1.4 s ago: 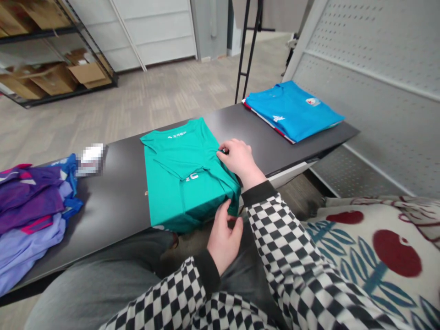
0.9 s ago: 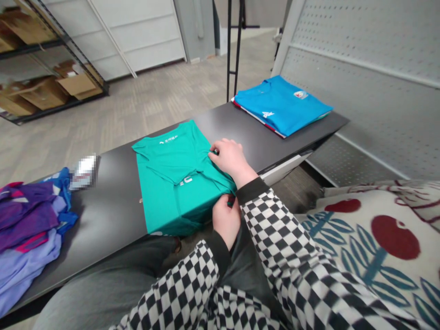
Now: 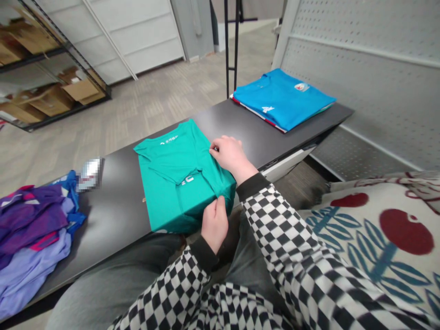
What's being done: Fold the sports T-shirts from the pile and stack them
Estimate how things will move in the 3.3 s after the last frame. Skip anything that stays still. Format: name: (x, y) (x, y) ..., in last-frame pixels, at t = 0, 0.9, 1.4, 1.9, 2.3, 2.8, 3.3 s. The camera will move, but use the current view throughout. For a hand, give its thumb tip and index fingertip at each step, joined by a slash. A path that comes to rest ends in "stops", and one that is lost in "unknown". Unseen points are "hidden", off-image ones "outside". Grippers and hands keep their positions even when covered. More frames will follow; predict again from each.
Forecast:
left hand: (222, 195)/(223, 212) (215, 204)/(215, 205) (222, 204)/(222, 214) (226, 200)/(221, 216) (228, 209)/(222, 212) (224, 210)/(222, 214) unknown

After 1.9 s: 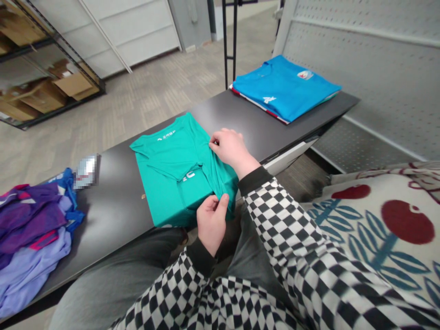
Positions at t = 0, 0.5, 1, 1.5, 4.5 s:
left hand: (228, 195)/(222, 211) (229, 203)/(223, 207) (225, 205)/(223, 208) unknown

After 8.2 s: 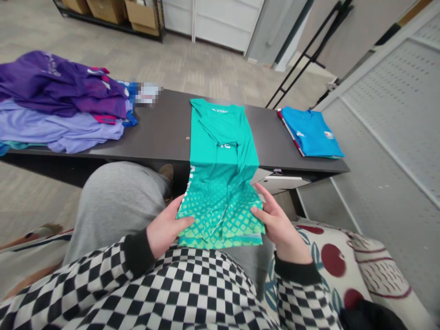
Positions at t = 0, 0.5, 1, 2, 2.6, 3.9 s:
teal green sports T-shirt: (221, 174) (223, 158) (228, 130) (219, 126) (222, 135) (217, 141)
left hand: (198, 215)/(193, 195) (178, 210)/(205, 204) (189, 131)/(207, 121) (207, 161)/(213, 149) (190, 157)/(197, 161) (189, 110)/(193, 109)
right hand: (252, 207)/(253, 185) (269, 204)/(264, 197) (268, 134)/(272, 128) (243, 121)/(243, 119) (256, 170)/(246, 164) (226, 101)/(229, 99)

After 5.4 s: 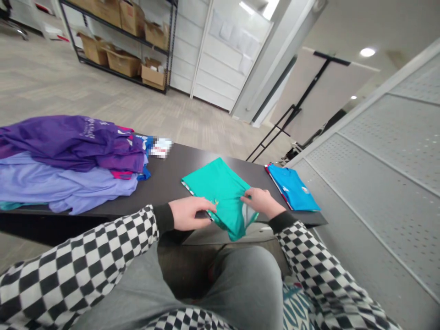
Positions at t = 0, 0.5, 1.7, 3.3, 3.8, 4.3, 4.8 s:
teal green sports T-shirt: (221, 192) (231, 193) (237, 183) (288, 245) (323, 147) (293, 184) (290, 188)
left hand: (208, 218)/(215, 212) (202, 195)/(206, 196) (207, 178)/(214, 176) (309, 203)/(291, 208) (341, 127)/(328, 130) (291, 199)/(287, 200) (294, 209)/(291, 209)
right hand: (242, 197)/(245, 200) (261, 207)/(256, 208) (250, 169)/(247, 167) (381, 237)/(367, 231) (404, 139)/(403, 142) (334, 196)/(325, 205) (324, 213)/(318, 211)

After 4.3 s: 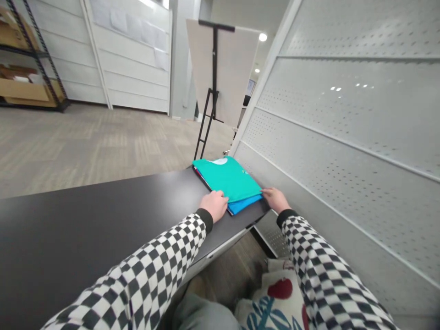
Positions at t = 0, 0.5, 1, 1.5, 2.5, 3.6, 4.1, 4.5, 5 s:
teal green sports T-shirt: (228, 178) (230, 182) (218, 178) stops
left hand: (226, 201)/(225, 203) (233, 212)/(232, 212) (213, 248)/(218, 242) unknown
right hand: (265, 180)/(263, 191) (267, 196)/(263, 195) (252, 200)/(237, 180) unknown

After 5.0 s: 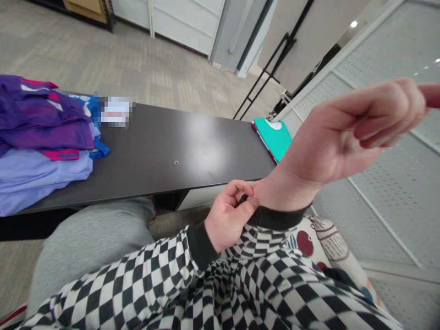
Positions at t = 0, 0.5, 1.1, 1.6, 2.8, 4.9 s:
purple T-shirt with pink stripes: (40, 115) (40, 115) (40, 115) outside (211, 139) (208, 162)
left hand: (264, 200)/(251, 197) (265, 200)/(250, 197) (224, 170)/(217, 166) (45, 118)/(10, 95) (163, 135)/(164, 135) unknown
right hand: (382, 102)/outside (359, 103)/outside (283, 99)/(268, 108) (217, 154)/(215, 154) (237, 145)/(235, 146) (217, 165)/(216, 151)

